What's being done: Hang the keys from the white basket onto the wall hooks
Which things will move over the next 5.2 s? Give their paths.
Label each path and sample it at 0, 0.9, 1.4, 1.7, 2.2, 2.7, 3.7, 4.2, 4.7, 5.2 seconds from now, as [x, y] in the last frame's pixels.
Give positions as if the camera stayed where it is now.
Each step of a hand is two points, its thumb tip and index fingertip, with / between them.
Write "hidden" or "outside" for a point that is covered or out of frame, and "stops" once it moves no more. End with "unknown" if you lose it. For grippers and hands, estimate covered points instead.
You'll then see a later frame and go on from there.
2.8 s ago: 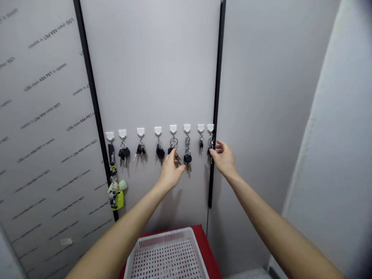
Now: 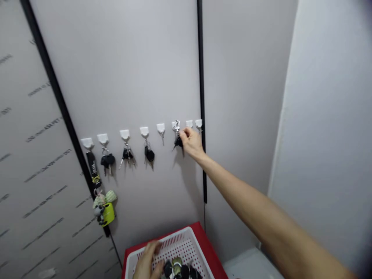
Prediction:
lanyard keychain with neon green tag: [102, 200] [102, 200] [102, 200] [102, 200] [102, 200] [98, 200] [69, 186] [151, 252] [150, 268] outside
black keys with large fob: [108, 161] [108, 161] [108, 161] [108, 161] [108, 161] [94, 155] [76, 131] [148, 212] hidden hidden
bunch of several black-headed keys: [127, 155] [129, 154] [125, 149] [156, 254] hidden hidden hidden hidden hidden hidden
black keys with long blade: [149, 154] [149, 154] [149, 154] [147, 152] [152, 148] [146, 163] [173, 208] hidden hidden hidden
black keys on silver clip: [178, 139] [170, 182] [179, 260] [179, 260] [179, 260] [179, 260] hidden hidden hidden hidden
left hand: [158, 250]/[160, 236] [128, 157]/[125, 150] [124, 153]/[129, 148] [153, 260]/[158, 252] [92, 172]/[82, 164] [86, 149]/[89, 153] [63, 123]/[65, 131] [140, 213]/[143, 218] [161, 245]/[163, 242] [145, 169]/[157, 193]
right hand: [181, 132]/[180, 137] [165, 174]/[169, 178] [153, 163]/[156, 157] [148, 146]/[147, 149] [143, 137]/[144, 142] [137, 152]/[139, 157] [162, 198]/[166, 203] [176, 243]/[178, 250] [170, 222]/[177, 241] [174, 164]/[172, 190]

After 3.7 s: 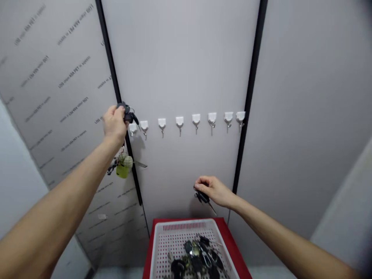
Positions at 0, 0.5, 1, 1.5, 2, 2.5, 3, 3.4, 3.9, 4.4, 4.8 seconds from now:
lanyard keychain with neon green tag: [123, 159] [179, 227] [175, 239] [171, 250] stops
black keys with large fob: [129, 115] [179, 195] hidden hidden hidden hidden hidden hidden hidden hidden hidden
black keys on silver clip: hidden hidden hidden hidden hidden [198, 241] [207, 226] [214, 219] [236, 178] [237, 144] [238, 148]
left hand: [122, 108]/[123, 114] [174, 192]/[176, 197] [188, 225]/[189, 223] [182, 156]/[191, 179] [193, 191]/[196, 212] [193, 238]/[193, 234] [204, 231]/[208, 227] [208, 211]/[206, 206] [236, 164]/[234, 156] [232, 171]/[230, 163] [201, 219]/[202, 212]
right hand: [195, 185]/[197, 190] [202, 228]/[203, 235] [199, 209]/[204, 227] [212, 155]/[207, 180] [199, 195]/[205, 215] [202, 239]/[199, 238] [209, 218]/[206, 217] [216, 209]/[212, 205] [239, 164]/[239, 163] [243, 132]/[245, 134] [223, 186]/[219, 180]

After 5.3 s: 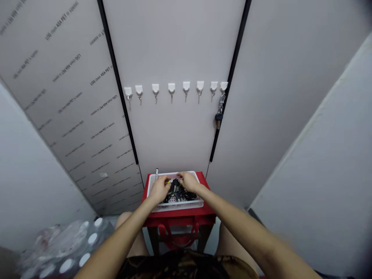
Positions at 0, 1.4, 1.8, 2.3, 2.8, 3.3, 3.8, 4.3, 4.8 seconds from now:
black keys with large fob: hidden [207, 113] [213, 100] [212, 105] stops
black keys on round ring: hidden hidden hidden hidden hidden [190, 180] [193, 154] [199, 111] [200, 106]
left hand: [169, 185]/[171, 181] [208, 126]/[203, 116] [204, 123]/[202, 114] [182, 166]/[183, 163] [177, 187]/[180, 183] [184, 183]/[190, 174] [197, 156]/[198, 155] [203, 108]/[204, 108] [190, 132]/[189, 128]
right hand: [181, 181]/[177, 177] [213, 105]/[211, 104] [217, 91]/[214, 91] [201, 143]/[197, 138] [192, 194]/[189, 194] [188, 175]/[189, 178] [195, 146]/[197, 148] [206, 99]/[205, 97] [203, 111]/[201, 106]

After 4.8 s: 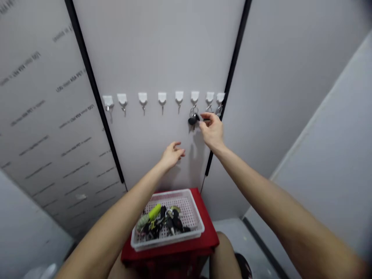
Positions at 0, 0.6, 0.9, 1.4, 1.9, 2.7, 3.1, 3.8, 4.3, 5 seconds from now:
lanyard keychain with neon green tag: [151, 215] [151, 215] [151, 215] [151, 215] [151, 215] [151, 215] [154, 214] [159, 201] [162, 202] [158, 210]
keyring with brass charm: hidden hidden [168, 214] [170, 201] [177, 149] [178, 127] stops
left hand: [183, 152]/[182, 146] [163, 212]/[168, 203] [162, 212]/[167, 204] [173, 205]/[175, 193] [178, 142]/[181, 141] [163, 175]/[164, 171] [150, 208]/[155, 204] [147, 208]/[146, 196] [149, 223]/[157, 203] [148, 205]/[151, 203]
right hand: [198, 128]/[196, 122] [171, 213]/[169, 214] [171, 214]/[170, 212] [172, 195]/[173, 196] [181, 131]/[182, 132] [173, 173]/[169, 170] [156, 218]/[151, 207] [164, 200]/[163, 201] [166, 196]/[166, 197] [158, 206]/[154, 200]

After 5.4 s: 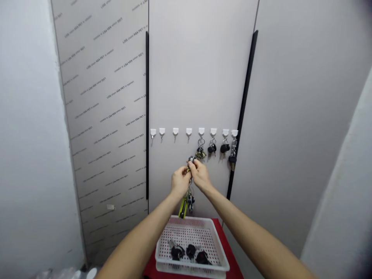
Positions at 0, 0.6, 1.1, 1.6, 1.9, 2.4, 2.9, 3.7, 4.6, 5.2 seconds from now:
lanyard keychain with neon green tag: [188, 195] [186, 166] [188, 166] [186, 166] [189, 165] [185, 167] stops
bunch of several black-headed keys: [177, 252] [177, 252] [177, 252] [177, 252] [177, 252] [177, 252] [177, 252] [176, 243] [175, 156] [175, 145]
left hand: [191, 172]/[193, 172] [190, 149]/[192, 153] [191, 151]/[191, 154] [189, 149]/[188, 156] [190, 150]/[189, 155] [186, 162]/[186, 159] [181, 247]/[185, 241] [172, 237]/[177, 236] [175, 154]/[172, 150] [173, 165]/[171, 160]
right hand: [189, 163]/[187, 168] [192, 137]/[188, 142] [188, 137]/[187, 145] [186, 140]/[187, 151] [188, 138]/[188, 148] [185, 156]/[188, 160] [197, 250]/[192, 247] [179, 244]/[179, 240] [177, 150]/[176, 153] [182, 160]/[179, 156]

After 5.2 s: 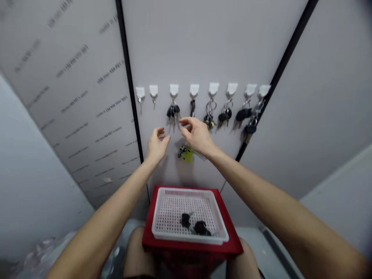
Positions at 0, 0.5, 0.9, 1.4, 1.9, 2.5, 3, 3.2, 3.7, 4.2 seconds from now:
black keys with long blade: [201, 228] [200, 223] [188, 217] [188, 217] [188, 217] [188, 217] [188, 217] [188, 217] [185, 209] [168, 168]
small pair of black keys: [186, 220] [187, 216] [192, 202] [186, 214] [187, 211] [159, 129] [152, 112] [156, 114] stops
left hand: [170, 139]/[167, 132] [183, 223]/[188, 216] [189, 209]/[193, 200] [178, 219]/[186, 212] [180, 222]/[187, 215] [161, 129]/[160, 127] [157, 116]/[155, 115] [158, 155]/[157, 151] [179, 214]/[182, 212] [168, 170]/[171, 166]
right hand: [182, 132]/[177, 127] [204, 232]/[198, 226] [193, 200]/[192, 200] [194, 232]/[185, 227] [202, 230]/[196, 229] [163, 124]/[159, 121] [156, 105]/[153, 103] [167, 149]/[162, 144] [187, 213]/[184, 212] [170, 165]/[170, 168]

